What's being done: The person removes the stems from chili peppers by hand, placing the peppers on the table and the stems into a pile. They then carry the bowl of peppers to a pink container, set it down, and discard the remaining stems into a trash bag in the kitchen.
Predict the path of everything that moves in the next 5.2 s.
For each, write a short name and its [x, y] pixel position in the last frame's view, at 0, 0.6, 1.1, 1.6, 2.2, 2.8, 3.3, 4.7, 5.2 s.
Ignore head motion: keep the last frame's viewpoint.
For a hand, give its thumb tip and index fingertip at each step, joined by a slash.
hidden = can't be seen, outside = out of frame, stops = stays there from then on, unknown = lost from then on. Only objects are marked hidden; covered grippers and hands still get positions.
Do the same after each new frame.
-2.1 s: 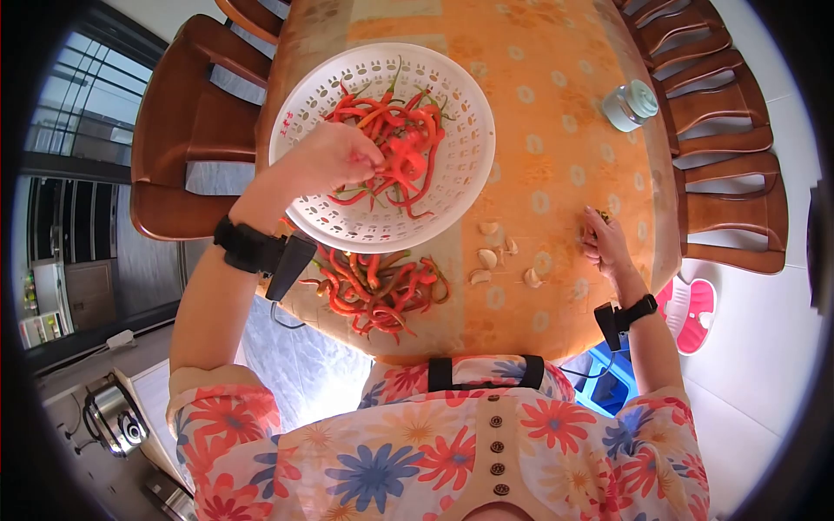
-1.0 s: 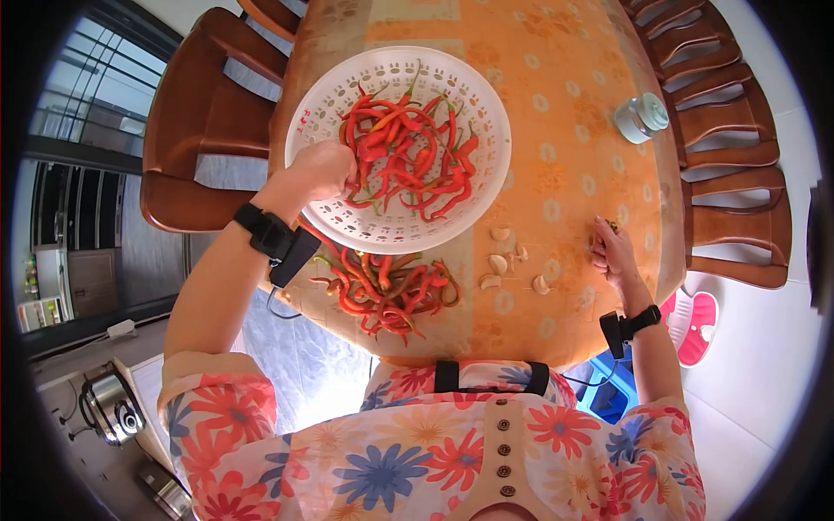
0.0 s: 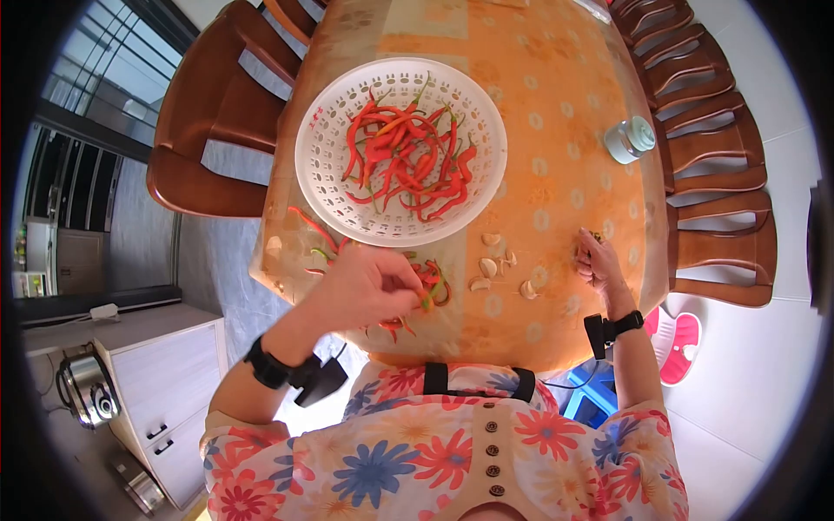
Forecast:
small orange-red chili pepper: [424, 298] [435, 375] [459, 388] [459, 392] [459, 398] [364, 323] hidden hidden hidden
bunch of green chili stems: [596, 237] [462, 369] [488, 372] [493, 374] [500, 369] [459, 343] [409, 314] [390, 302] [449, 319]
left hand: [406, 295]/[417, 289] [419, 375]/[429, 370] [465, 393]/[468, 383] [472, 388]/[468, 386] [456, 388]/[465, 387] [353, 330]/[359, 321] [352, 330]/[356, 320] [365, 316]/[364, 312] [349, 243]/[360, 242]
right hand: [583, 229]/[590, 252] [460, 380]/[458, 371] [479, 389]/[476, 382] [484, 386]/[482, 379] [488, 393]/[486, 398] [450, 355]/[448, 361] [395, 333]/[395, 336] [375, 307]/[378, 312] [430, 327]/[430, 335]

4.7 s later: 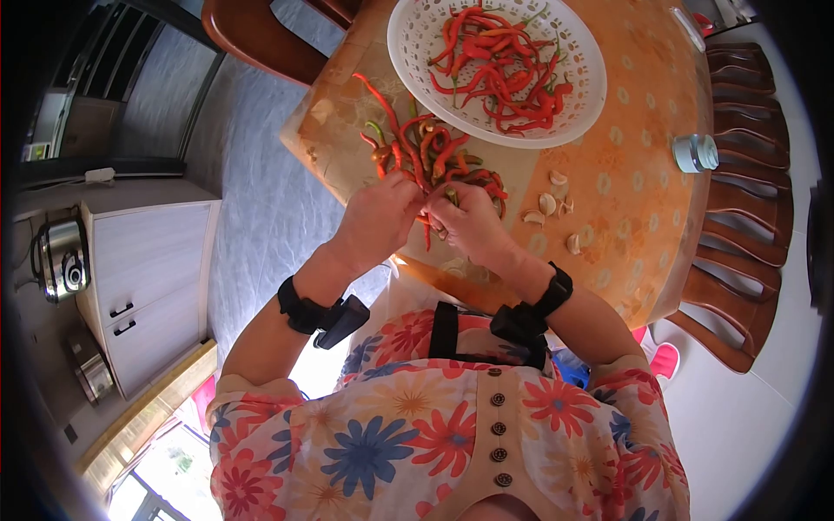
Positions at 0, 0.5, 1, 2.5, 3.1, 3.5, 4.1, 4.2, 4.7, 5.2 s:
white plastic colander of red chilies: [496, 68] [496, 68] [527, 38] [334, 208] [347, 104] outside [739, 109] [737, 57] hidden outside
bunch of green chili stems: [448, 201] [515, 237] [578, 303] [562, 224] [591, 87] [703, 81] [727, 131] [741, 116] [784, 289] [684, 452]
left hand: [416, 207]/[416, 202] [437, 113]/[439, 123] [444, 125]/[451, 114] [343, 359]/[352, 334] [360, 317]/[374, 309] [468, 293]/[458, 281] [431, 298]/[421, 285] [438, 291]/[427, 279] [431, 305]/[421, 294] [422, 313]/[411, 296]
right hand: [430, 200]/[429, 208] [492, 240]/[487, 249] [557, 305]/[551, 309] [537, 237]/[548, 264] [573, 93]/[592, 113] [692, 81]/[702, 99] [717, 132]/[724, 148] [734, 119]/[740, 137] [780, 303]/[773, 315] [674, 466]/[669, 460]

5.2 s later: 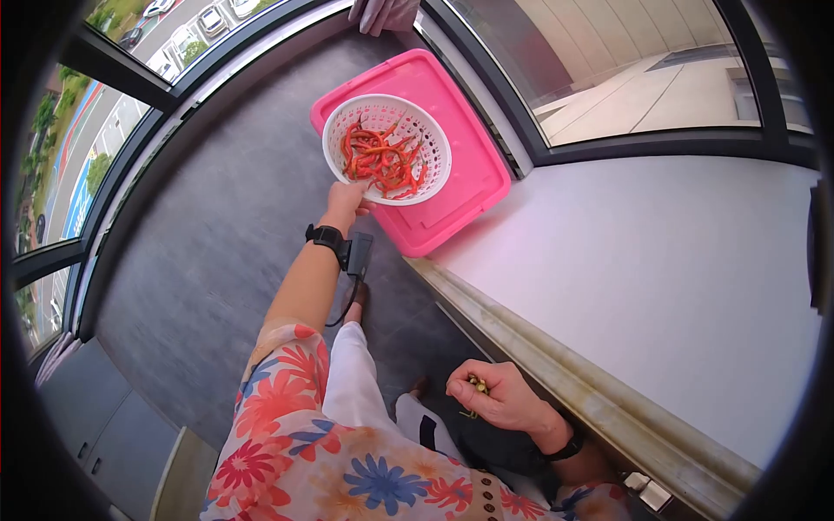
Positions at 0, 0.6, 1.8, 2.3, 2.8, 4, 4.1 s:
white plastic colander of red chilies: [386, 150] [398, 167] hidden hidden hidden hidden hidden
bunch of green chili stems: [474, 386] [449, 430] hidden hidden hidden hidden hidden
left hand: [365, 184]/[366, 187] [367, 327]/[367, 319] outside outside outside [679, 517]/[677, 517] [681, 515]/[679, 515]
right hand: [453, 387]/[453, 389] [423, 440]/[425, 441] outside outside unknown

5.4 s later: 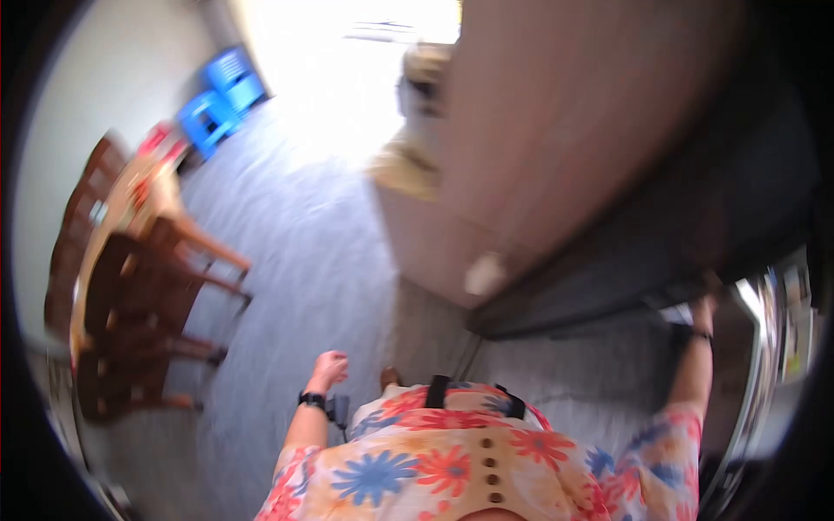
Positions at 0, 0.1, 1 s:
left hand: [343, 364]/[345, 358] [313, 364]/[316, 359] [230, 318]/[231, 318]
right hand: [694, 281]/[695, 277] [692, 305]/[689, 303] [336, 198]/[344, 204]

